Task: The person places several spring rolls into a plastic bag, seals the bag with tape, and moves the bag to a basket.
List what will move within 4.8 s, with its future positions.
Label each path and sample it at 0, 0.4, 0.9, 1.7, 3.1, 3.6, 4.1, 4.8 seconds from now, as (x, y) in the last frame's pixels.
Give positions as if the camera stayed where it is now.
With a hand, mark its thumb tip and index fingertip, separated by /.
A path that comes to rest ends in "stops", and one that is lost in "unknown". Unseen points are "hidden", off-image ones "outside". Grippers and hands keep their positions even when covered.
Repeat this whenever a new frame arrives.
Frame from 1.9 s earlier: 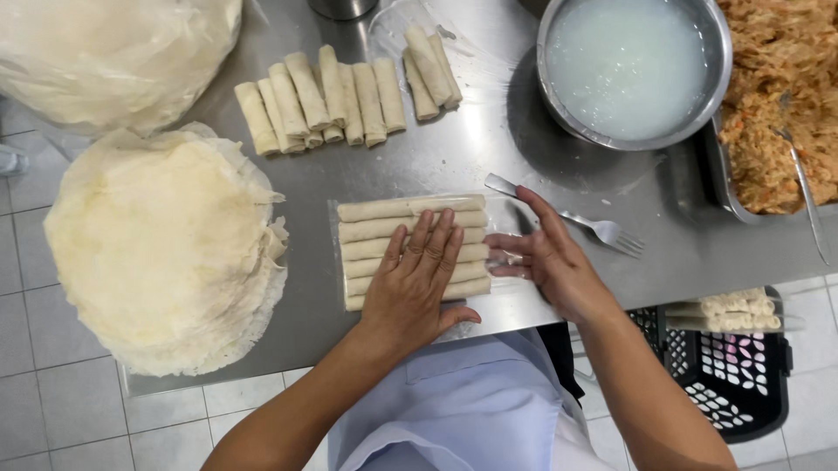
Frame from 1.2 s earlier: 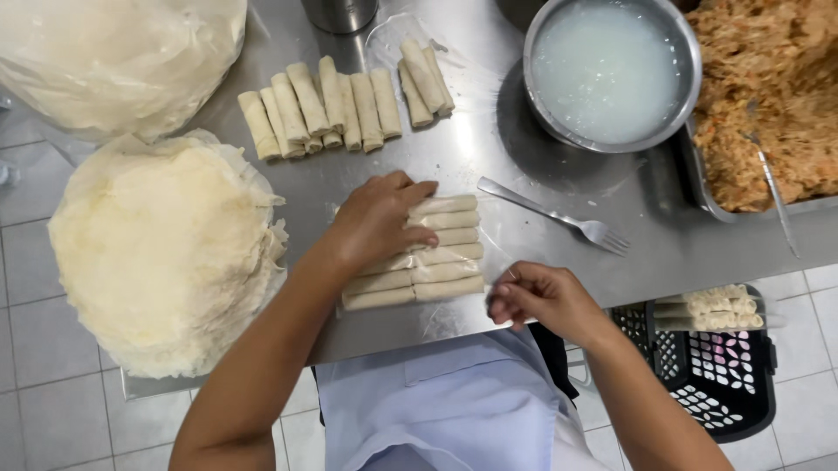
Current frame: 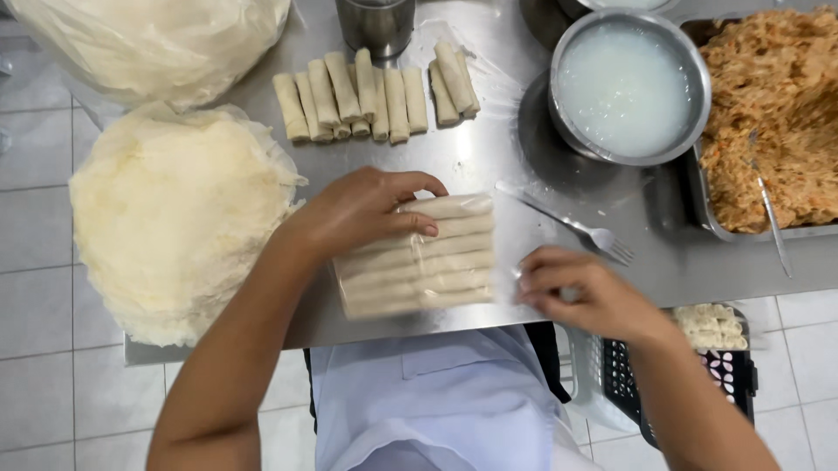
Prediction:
clear plastic bag of spring rolls: (416, 256) (414, 235) (405, 234) (402, 235) (394, 234) stops
spring roll with exposed filling: (456, 281) (434, 263) (430, 266) (430, 266) (384, 211) (313, 130) (278, 93) (254, 121)
spring roll: (365, 82) (365, 82) (365, 82) (365, 82) (365, 82) (365, 82) (363, 75) (405, 159)
spring roll: (456, 263) (441, 247) (436, 248) (433, 250) (427, 248) stops
left hand: (434, 222)/(443, 189) (407, 244)/(413, 195) (408, 308)/(418, 280) (402, 303)/(413, 279) (378, 212)/(397, 193) (303, 156)/(298, 109) (304, 122)/(298, 98) (400, 197)/(349, 101)
right hand: (533, 297)/(521, 295) (504, 277)/(481, 265) (470, 265)/(464, 260) (463, 275)/(468, 266) (457, 242)/(452, 226) (478, 207)/(473, 195) (375, 128)/(354, 94) (405, 191)/(421, 160)

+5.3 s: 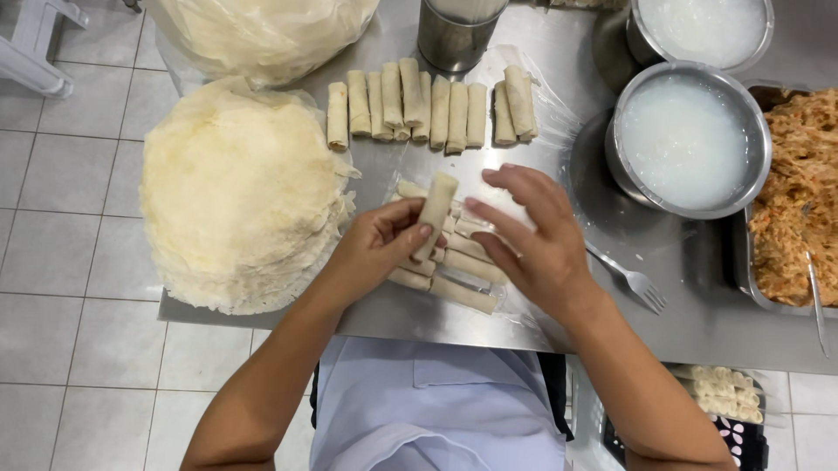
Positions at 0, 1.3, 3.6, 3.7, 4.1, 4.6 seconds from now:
spring roll: (435, 216) (579, 313) hidden (570, 247) (380, 267) (345, 293)
spring roll: (473, 267) (473, 267) (335, 281) (352, 288) (341, 278) (309, 272)
left hand: (434, 231)/(445, 209) (462, 328)/(465, 271) (325, 291)/(320, 251) (339, 294)/(326, 259) (340, 286)/(340, 245) (314, 288)/(304, 243)
right hand: (472, 224)/(465, 201) (590, 341)/(586, 315) unknown

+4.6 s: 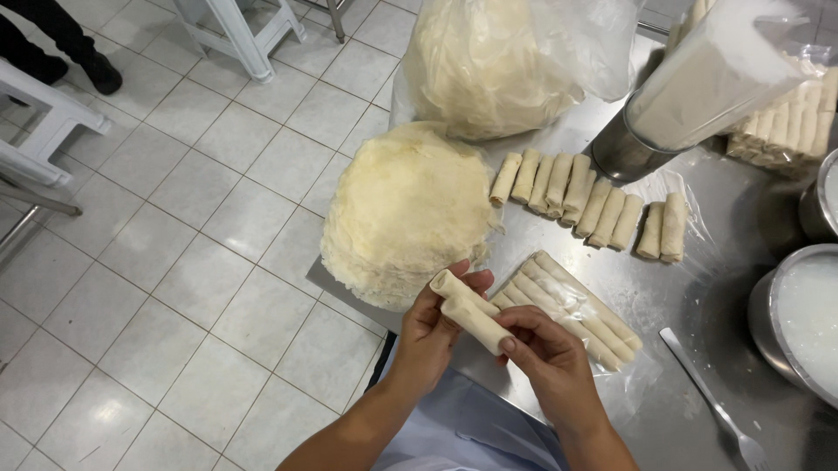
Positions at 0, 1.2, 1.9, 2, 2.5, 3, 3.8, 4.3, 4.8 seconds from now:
spring roll: (477, 323) (447, 340) (482, 363) (487, 365) (649, 429) (671, 431) (607, 400) (597, 382) (573, 358)
spring roll: (463, 293) (448, 323) (490, 341) (495, 346) (660, 415) (684, 423) (612, 388) (605, 369) (584, 346)
left hand: (465, 307)/(467, 268) (438, 370)/(426, 319) (465, 392)/(463, 343) (472, 401)/(472, 352) (535, 390)/(542, 325) (521, 323)/(522, 287) (528, 317)/(535, 284) (528, 305)/(536, 271) (510, 283)/(519, 260)
right hand: (502, 338)/(494, 322) (466, 349)/(467, 304) (496, 379)/(509, 304) (511, 367)/(522, 303) (648, 446)/(699, 405) (666, 438)/(710, 413) (617, 410)/(631, 368) (668, 437)/(693, 388) (655, 414)/(664, 364)

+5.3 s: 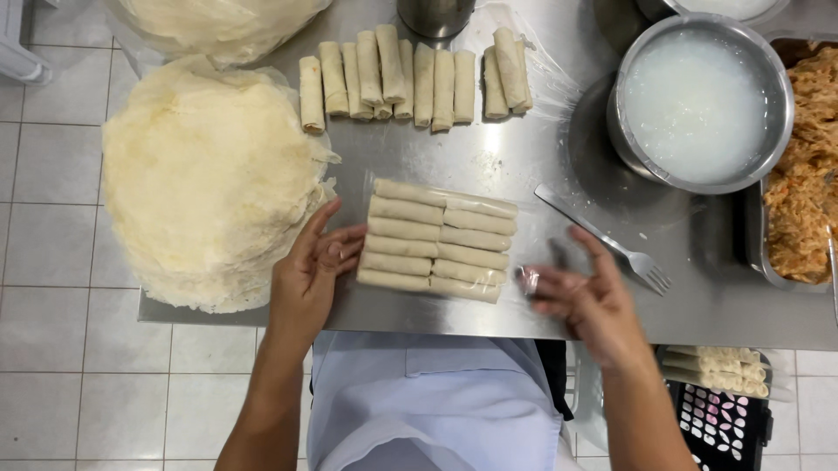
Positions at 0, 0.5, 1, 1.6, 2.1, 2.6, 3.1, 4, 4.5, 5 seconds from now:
clear plastic bag of spring rolls: (436, 241) (434, 241) (438, 239) (499, 253) (501, 268) outside (722, 394) hidden hidden hidden
left hand: (336, 243)/(337, 201) (470, 318)/(471, 241) (476, 244)/(483, 198) (473, 291)/(475, 234) (501, 303)/(506, 244) (412, 272)/(426, 248) (393, 261)/(410, 230) (187, 224)/(174, 195) (243, 215)/(226, 205) (307, 186)/(283, 148)
right hand: (570, 278)/(579, 224) (548, 244)/(555, 197) (537, 306)/(522, 293) (609, 286)/(616, 288) (564, 268)/(561, 282) outside (750, 406)/(752, 396) unknown

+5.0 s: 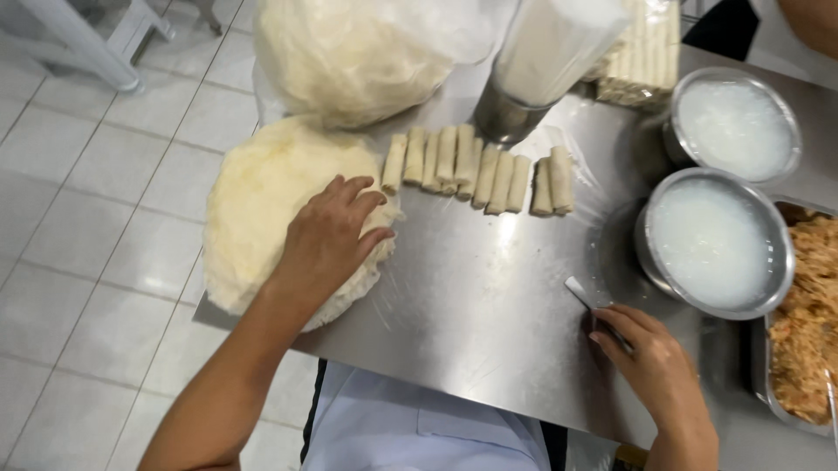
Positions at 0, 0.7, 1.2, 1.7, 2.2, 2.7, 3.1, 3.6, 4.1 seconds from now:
spring roll with exposed filling: (394, 162) (394, 162) (394, 162) (394, 162) (394, 162) (394, 162) (394, 162) (394, 168) (439, 225)
empty clear plastic bag: hidden hidden hidden outside (586, 129) (445, 274) (487, 273) (481, 280) (485, 316)
left hand: (391, 235)/(382, 201) (567, 12)/(564, 24) (531, 11)/outside outside (507, 122)/(546, 145) (393, 197)/(419, 202) (391, 221)/(417, 209) (404, 160)/(393, 142) (447, 237)/(434, 197)
right hand: (599, 338)/(598, 313) (592, 338)/(583, 322) (591, 337)/(578, 324) (594, 337)/(579, 323) (574, 311)/(599, 233) (499, 282)/(497, 247) (565, 332)/(556, 331) (533, 338)/(525, 320) (466, 236)/(468, 225)

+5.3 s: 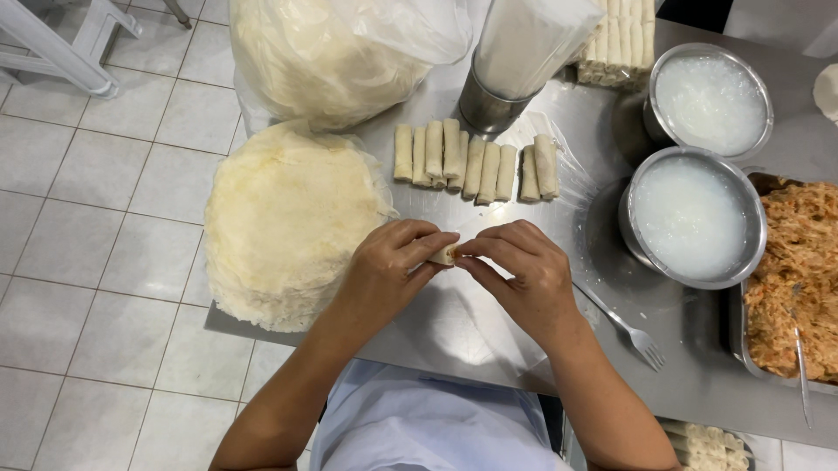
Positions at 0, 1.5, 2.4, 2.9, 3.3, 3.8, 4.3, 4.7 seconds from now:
spring roll with exposed filling: (441, 254) (450, 264) (462, 276) (488, 285) (480, 282) (471, 280) (421, 311) (408, 315)
left hand: (447, 258)/(456, 236) (461, 279)/(466, 249) (463, 296)/(466, 271) (491, 293)/(500, 269) (483, 296)/(486, 275) (480, 294)/(484, 275) (419, 317)/(411, 304) (393, 321)/(392, 302)
right hand: (465, 251)/(461, 247) (500, 248)/(493, 246) outside (507, 274)/(507, 276) (497, 269)/(495, 270) (777, 255)/(787, 271) (728, 197)/(755, 183) (439, 183)/(443, 164)

